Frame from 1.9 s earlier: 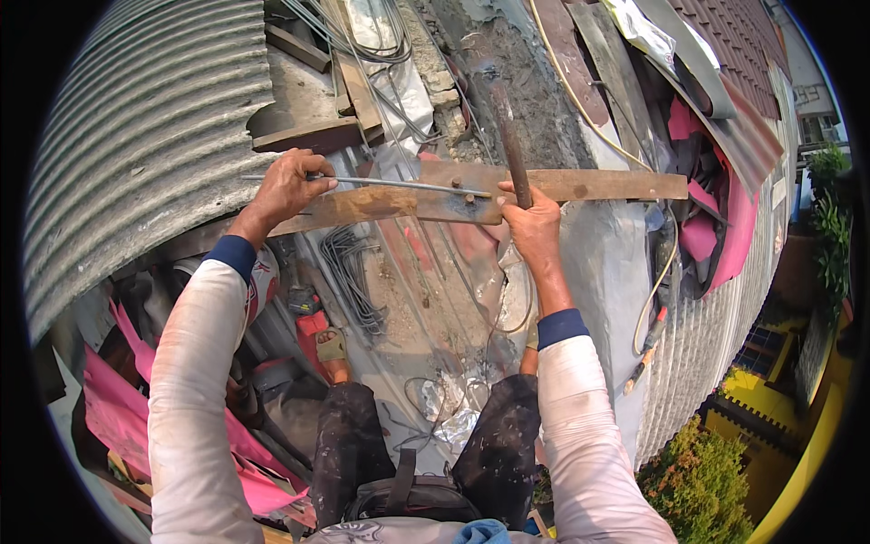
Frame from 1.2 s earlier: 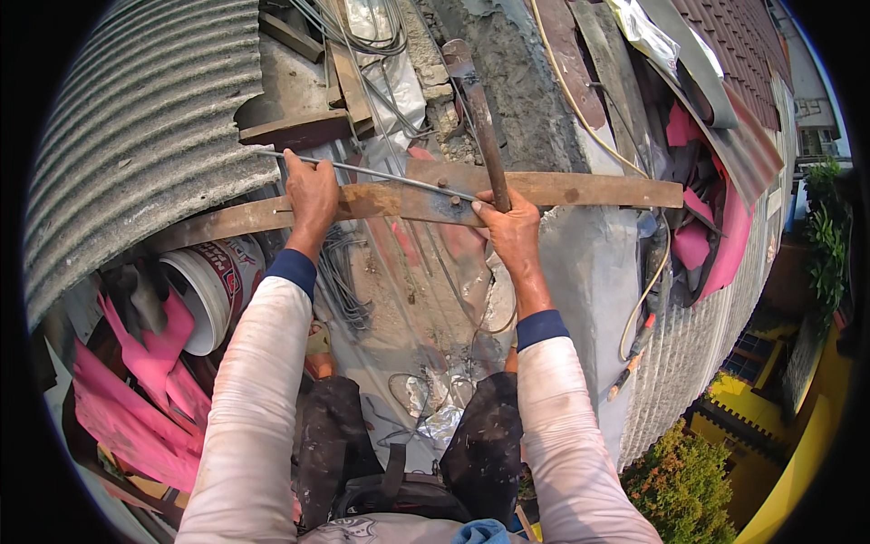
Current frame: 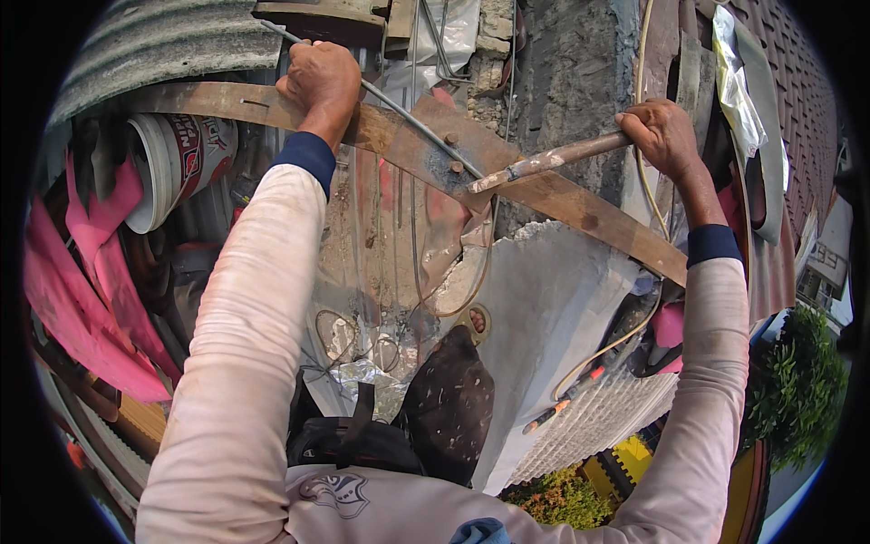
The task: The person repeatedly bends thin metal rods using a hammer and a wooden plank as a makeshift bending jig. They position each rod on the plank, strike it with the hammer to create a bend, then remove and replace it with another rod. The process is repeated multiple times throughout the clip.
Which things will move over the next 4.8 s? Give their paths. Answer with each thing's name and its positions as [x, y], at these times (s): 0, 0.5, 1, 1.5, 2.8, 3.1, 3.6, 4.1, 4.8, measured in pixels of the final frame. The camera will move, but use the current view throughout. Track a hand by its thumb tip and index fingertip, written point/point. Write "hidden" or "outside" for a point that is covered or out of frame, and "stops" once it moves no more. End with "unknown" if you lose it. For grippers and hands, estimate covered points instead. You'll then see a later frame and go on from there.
rusty hammer-like bending bar: [557, 158] [541, 147] [542, 143] [543, 148] [536, 224] [532, 229] [524, 227] [525, 230] [505, 237]
thin metal rod: [378, 94] [374, 92] [370, 93] [372, 95] [363, 84] [369, 77] [373, 68] [377, 75] [373, 68]
left hand: [319, 40]/[313, 50] [318, 42]/[311, 51] [311, 45]/[308, 54] [315, 44]/[315, 56] [299, 88]/[310, 72] [308, 76]/[313, 59] [316, 75]/[317, 59] [311, 88]/[311, 73] [309, 67]/[312, 60]
right hand: [620, 117]/[632, 127] [605, 100]/[617, 106] [603, 98]/[614, 105] [597, 109]/[620, 117] [553, 252]/[597, 276] [552, 258]/[592, 286] [539, 263]/[576, 294] [545, 270]/[580, 302] [523, 287]/[550, 324]

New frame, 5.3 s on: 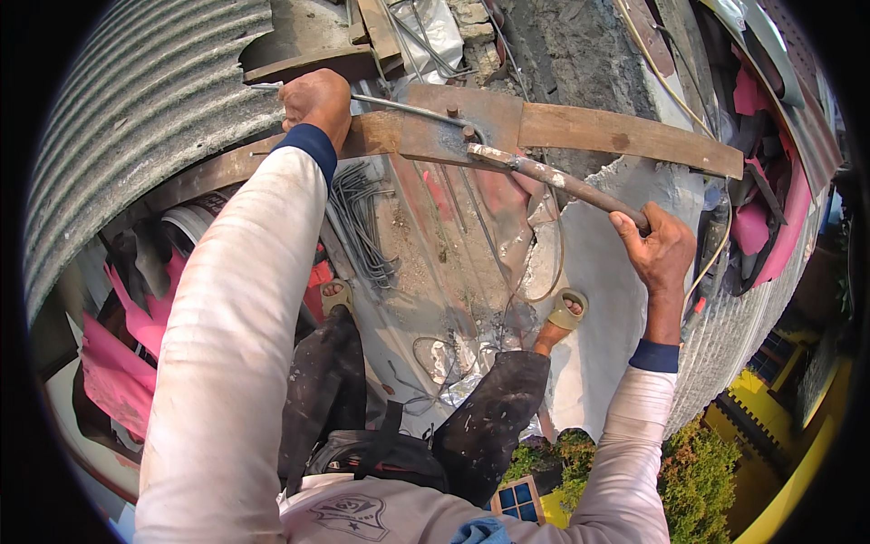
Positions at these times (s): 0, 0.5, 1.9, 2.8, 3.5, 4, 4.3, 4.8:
rusty hammer-like bending bar: [564, 181] [557, 195] [589, 120] outside [553, 16] [556, 34] [507, 64] [499, 74]
thin metal rod: [377, 102] [363, 109] [368, 97] [385, 97] [385, 123] stops
left hand: [298, 98]/[299, 102] [300, 95]/[295, 99] [301, 76]/[301, 82] [477, 109]/[506, 91] [359, 174]/[351, 138] [281, 159]/[278, 149] [280, 159]/[278, 145] [265, 164]/[279, 137]
right hand: [610, 216]/[650, 236] [599, 227]/[642, 253] [618, 193]/[636, 229] [590, 108]/[590, 93] [567, 112]/[571, 113] [554, 133]/[560, 129] [543, 146]/[554, 130] [544, 148]/[557, 142]

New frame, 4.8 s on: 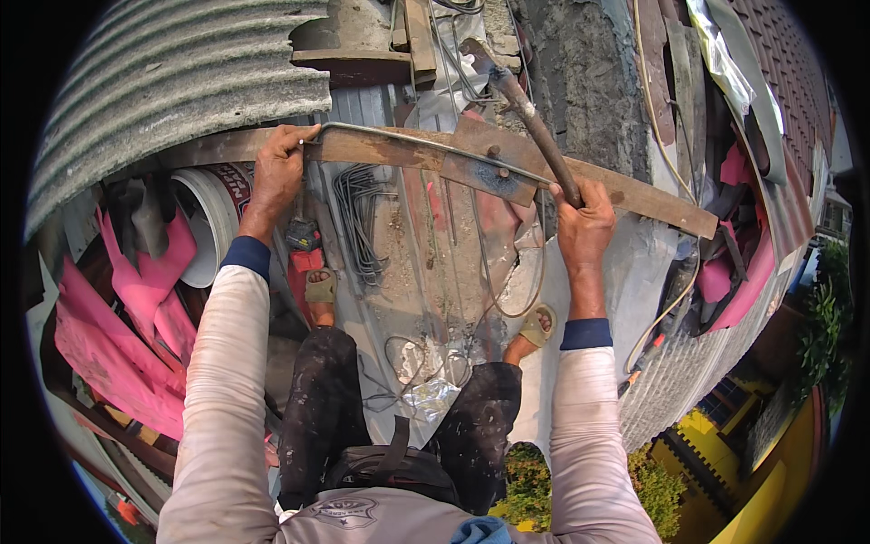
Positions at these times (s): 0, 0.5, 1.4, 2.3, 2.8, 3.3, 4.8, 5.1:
rusty hammer-like bending bar: [531, 120] [535, 125] [533, 123] [581, 159] [566, 150] [576, 149] [567, 209] [554, 229]
left hand: [298, 147]/[318, 125] [303, 127]/[328, 101] [351, 81]/[345, 88] [346, 77]/[340, 90] [350, 78]/[338, 91] [340, 84]/[332, 89] [336, 79]/[328, 87] [335, 73]/[328, 83]
right hand: [554, 190]/[566, 187] [548, 199]/[560, 194] [549, 197]/[559, 194] [636, 114]/[649, 125] [608, 86]/[621, 91] [614, 143]/[640, 113] [596, 225]/[641, 231] [577, 254]/[616, 278]

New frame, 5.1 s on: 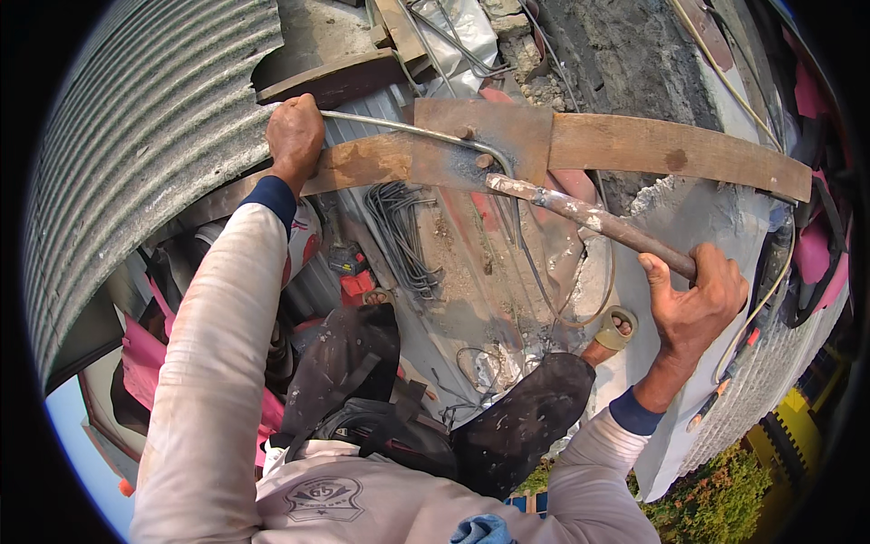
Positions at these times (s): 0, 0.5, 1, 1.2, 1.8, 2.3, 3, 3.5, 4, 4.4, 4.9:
rusty hammer-like bending bar: [598, 222] [589, 238] [624, 220] [618, 52] [565, 37] [565, 36] [594, 22] [586, 13] outside [566, 43] [550, 50]
thin metal rod: [421, 131] [439, 121] [443, 125] [442, 125] [407, 134] [353, 300] [404, 251] hidden hidden hidden hidden
thin metal rod: hidden hidden hidden hidden hidden hidden hidden hidden hidden [407, 299] [351, 146]
left hand: [301, 99]/[306, 109] [320, 103]/[321, 110] [332, 102]/[336, 112] [328, 101]/[336, 111] [289, 116]/[295, 134] [258, 267]/[264, 309] [400, 283]/[411, 281] [478, 233]/[476, 238] [498, 209]/[495, 199] [378, 326]/[382, 315] [306, 155]/[312, 142]
right hand: [632, 255]/[692, 282] [615, 290]/[655, 329] [648, 267]/[681, 292] [617, 167]/[645, 188] [576, 122]/[623, 144] [579, 121]/[620, 141] [609, 113]/[645, 134] [616, 109]/[652, 140] [626, 118]/[650, 139] [591, 131]/[623, 151] [575, 129]/[616, 148]

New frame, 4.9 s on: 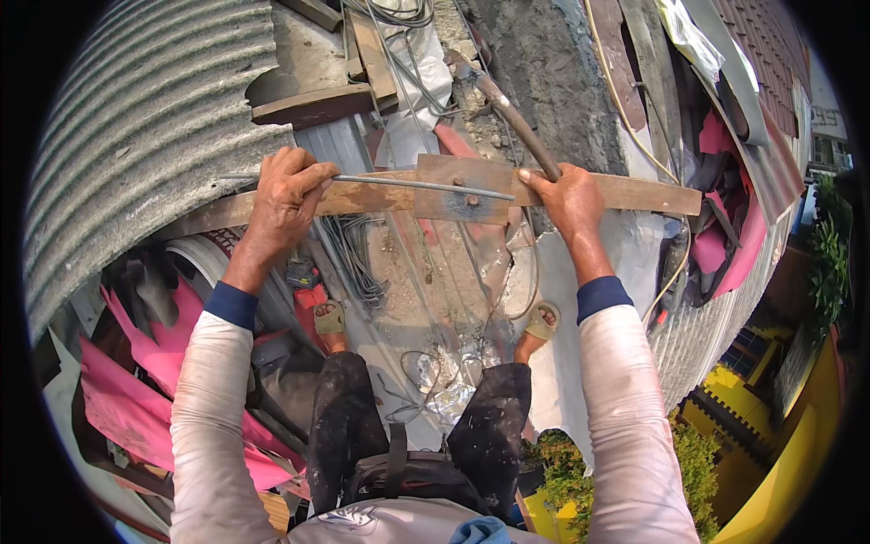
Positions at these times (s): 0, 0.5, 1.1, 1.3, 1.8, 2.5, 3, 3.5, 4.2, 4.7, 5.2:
rusty hammer-like bending bar: [511, 114] [505, 112] [505, 111] [504, 112] [511, 114] [552, 165] [532, 151] [518, 145] [533, 149] [545, 168] [544, 220]
thin metal rod: [367, 180] [394, 168] [380, 162] [381, 161] [384, 159] [382, 156] [378, 160] [369, 159] [376, 161] [373, 163] [363, 161]
left hand: [327, 182]/[334, 172] [339, 159]/[340, 153] [335, 141]/[292, 149] [330, 142]/[298, 149] [329, 136]/[311, 145] [326, 135]/[304, 140] [318, 136]/[303, 144] [313, 136]/[293, 145] [318, 133]/[297, 144] [309, 133]/[296, 143] [303, 134]/[298, 142]
right hand: [522, 175]/[549, 187] [519, 174]/[546, 184] [521, 175]/[550, 186] [521, 174]/[548, 184] [548, 167]/[566, 186] [593, 113]/[610, 117] [555, 89]/[572, 85] [554, 82]/[565, 89] [577, 132]/[597, 102] [584, 159]/[615, 133] [580, 233]/[623, 237]

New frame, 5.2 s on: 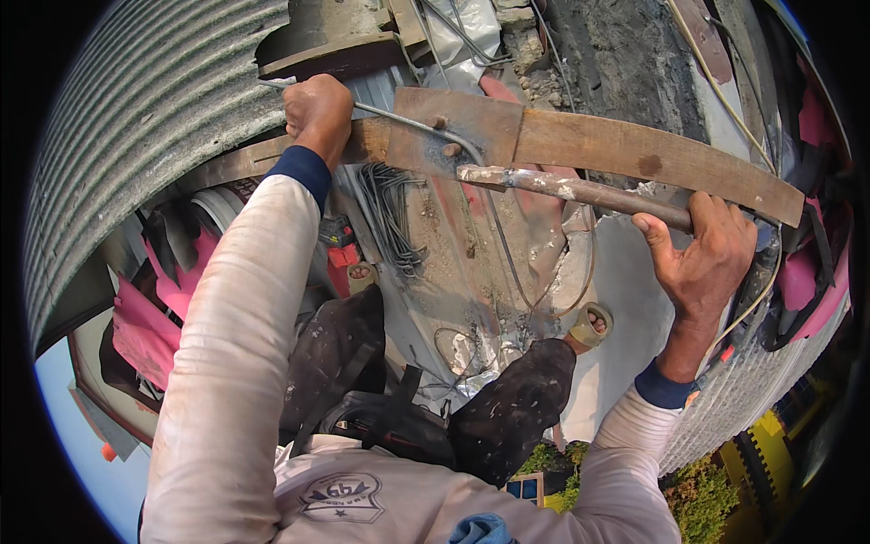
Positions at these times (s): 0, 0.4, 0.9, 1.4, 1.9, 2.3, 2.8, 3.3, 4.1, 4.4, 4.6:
rusty hammer-like bending bar: [578, 190] [554, 225] [555, 221] [532, 46] [526, 44] [786, 70] outside [682, 45] [650, 85] [624, 67] [618, 65]
thin metal rod: [383, 113] [387, 92] [398, 92] [387, 92] [360, 80] [334, 84] [392, 118] [391, 115] [393, 134] [398, 133] [397, 128]
left hand: [311, 86]/[310, 95] [327, 114]/[325, 101] [336, 80]/[322, 88] [316, 72]/[320, 74] [268, 76]/[273, 73] [403, 43]/[445, 10] [465, 116]/[497, 101] [462, 121]/[490, 104] [371, 154]/[338, 111] [354, 140]/[349, 118] [352, 132]/[348, 118]
right hand: [629, 216]/[694, 234] [585, 272]/[631, 316] [589, 276]/[623, 322] [519, 153]/[552, 181] [518, 143]/[550, 166] [667, 125]/[662, 114] [597, 109]/[601, 93] [589, 114]/[589, 109] [579, 152]/[581, 147] [578, 153]/[586, 147] [576, 165]/[583, 158]

